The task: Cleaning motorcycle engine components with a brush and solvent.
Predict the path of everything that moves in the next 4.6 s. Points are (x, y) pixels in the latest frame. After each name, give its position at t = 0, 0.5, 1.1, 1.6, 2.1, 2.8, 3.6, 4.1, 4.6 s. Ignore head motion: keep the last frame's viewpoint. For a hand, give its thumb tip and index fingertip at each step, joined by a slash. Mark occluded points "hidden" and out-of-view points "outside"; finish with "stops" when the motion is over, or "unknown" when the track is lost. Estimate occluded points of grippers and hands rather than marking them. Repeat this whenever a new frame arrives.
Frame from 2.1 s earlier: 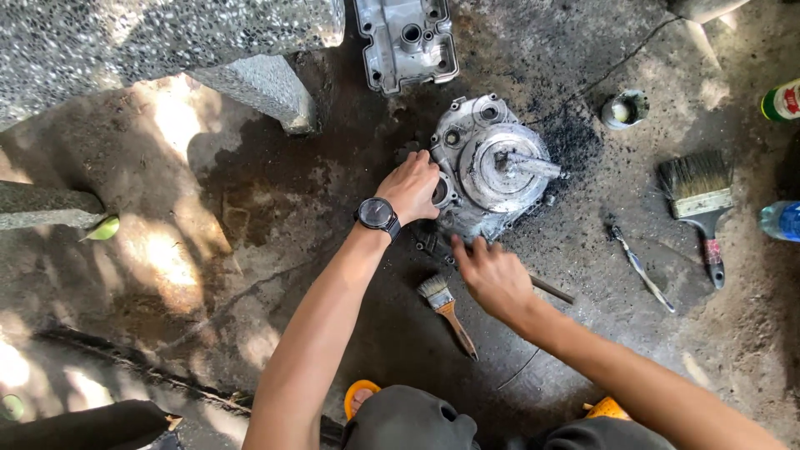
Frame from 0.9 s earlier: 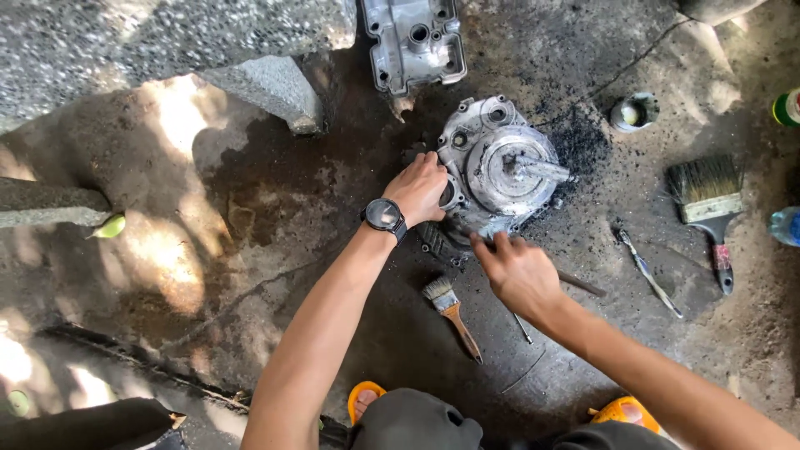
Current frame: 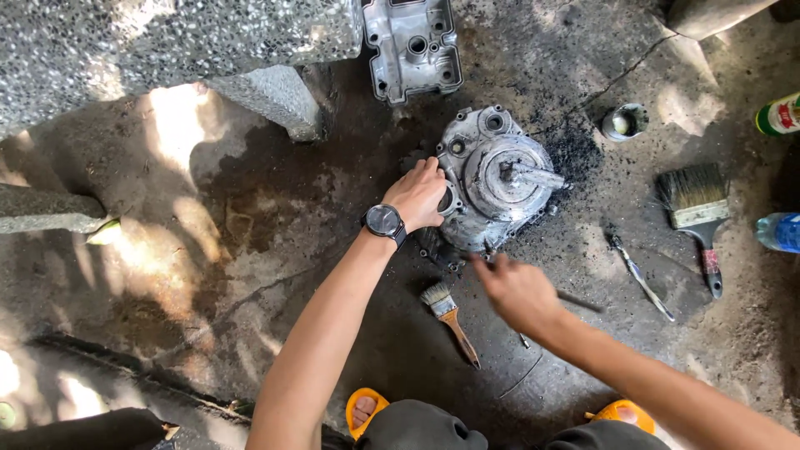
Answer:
small dark long-handled scrubbing brush: (531, 284) (545, 253) (562, 278) (606, 291) (565, 246) (551, 195) (579, 231) (545, 248) (551, 260)
left hand: (434, 217)/(434, 181) (428, 222)/(438, 181) (429, 220)/(437, 181) (427, 223)/(434, 181) (423, 225)/(431, 183) (420, 225)/(425, 183) (414, 224)/(420, 179) (411, 224)/(427, 182) (421, 218)/(439, 173)
right hand: (501, 282)/(478, 253) (509, 247)/(484, 221) (526, 266)/(513, 239) (569, 270)/(564, 248) (537, 237)/(522, 212) (518, 171)/(507, 164) (572, 226)/(575, 218) (542, 240)/(543, 227) (548, 247)/(542, 233)

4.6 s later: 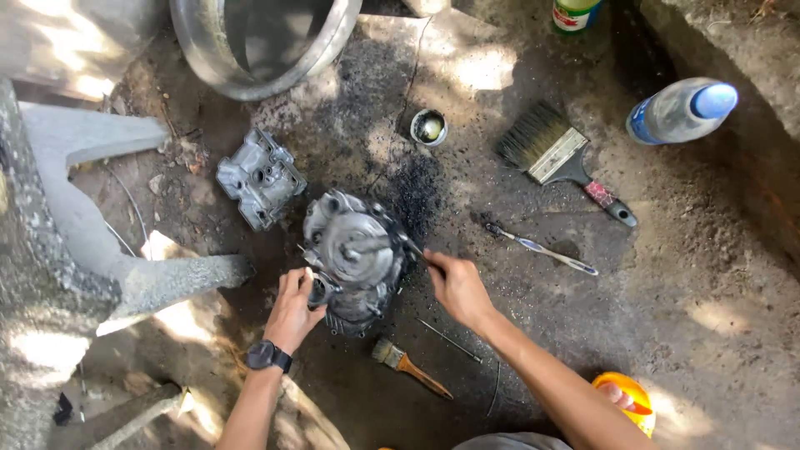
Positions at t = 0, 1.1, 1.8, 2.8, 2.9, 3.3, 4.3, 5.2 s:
small dark long-handled scrubbing brush: (444, 273) (443, 250) (459, 222) (445, 228) (441, 230) (444, 228) (443, 197) (427, 210)
right hand: (429, 266)/(422, 252) (442, 249)/(428, 238) (441, 224)/(426, 218) (432, 226)/(417, 221) (433, 231)/(417, 226) (434, 229)/(419, 223) (418, 199)/(416, 202) (413, 194)/(408, 197)

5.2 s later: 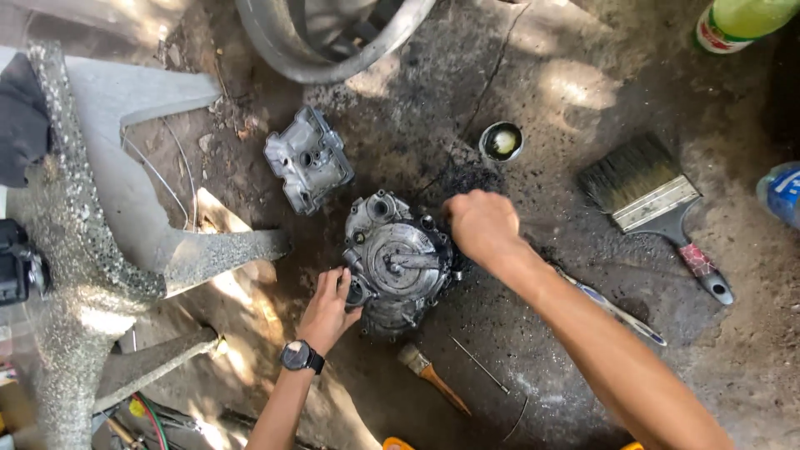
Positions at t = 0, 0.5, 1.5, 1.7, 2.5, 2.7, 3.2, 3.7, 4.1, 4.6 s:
small dark long-handled scrubbing brush: (481, 231) (463, 226) (504, 272) (494, 272) (489, 312) (464, 315) (467, 311) (469, 311) (448, 345) (471, 351)
right hand: (469, 211)/(462, 210) (433, 212)/(431, 206) (481, 255)/(472, 243) (473, 261)/(465, 245) (478, 307)/(479, 288) (457, 306)/(459, 289) (460, 301)/(462, 287) (460, 303)/(459, 292) (448, 324)/(452, 311) (464, 345)/(469, 329)

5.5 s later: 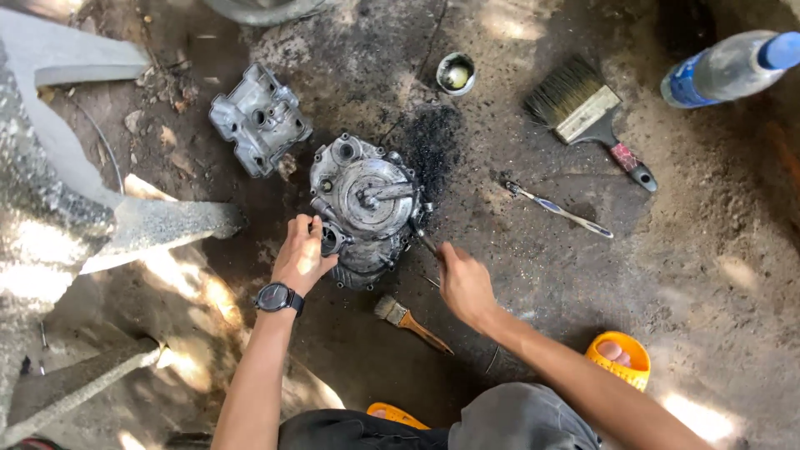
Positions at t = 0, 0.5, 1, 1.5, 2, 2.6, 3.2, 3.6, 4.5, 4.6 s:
small dark long-handled scrubbing brush: (448, 262) (448, 276) (454, 239) (445, 231) (450, 217) (441, 214) (409, 202) (415, 208) (403, 225) (407, 207)
left hand: (331, 255)/(316, 214) (339, 259)/(323, 219) (341, 258)/(324, 221) (342, 255)/(331, 230) (339, 254)/(329, 232) (336, 252)/(326, 226) (339, 256)/(324, 230) (331, 241)/(328, 236) stops
right hand: (443, 256)/(444, 251) (442, 274)/(440, 263) (439, 241)/(433, 232) (425, 227)/(417, 216) (431, 218)/(420, 207) (426, 218)/(416, 205) (406, 212)/(381, 190) (386, 214)/(367, 199) (369, 217)/(373, 209) (374, 209)/(378, 202)

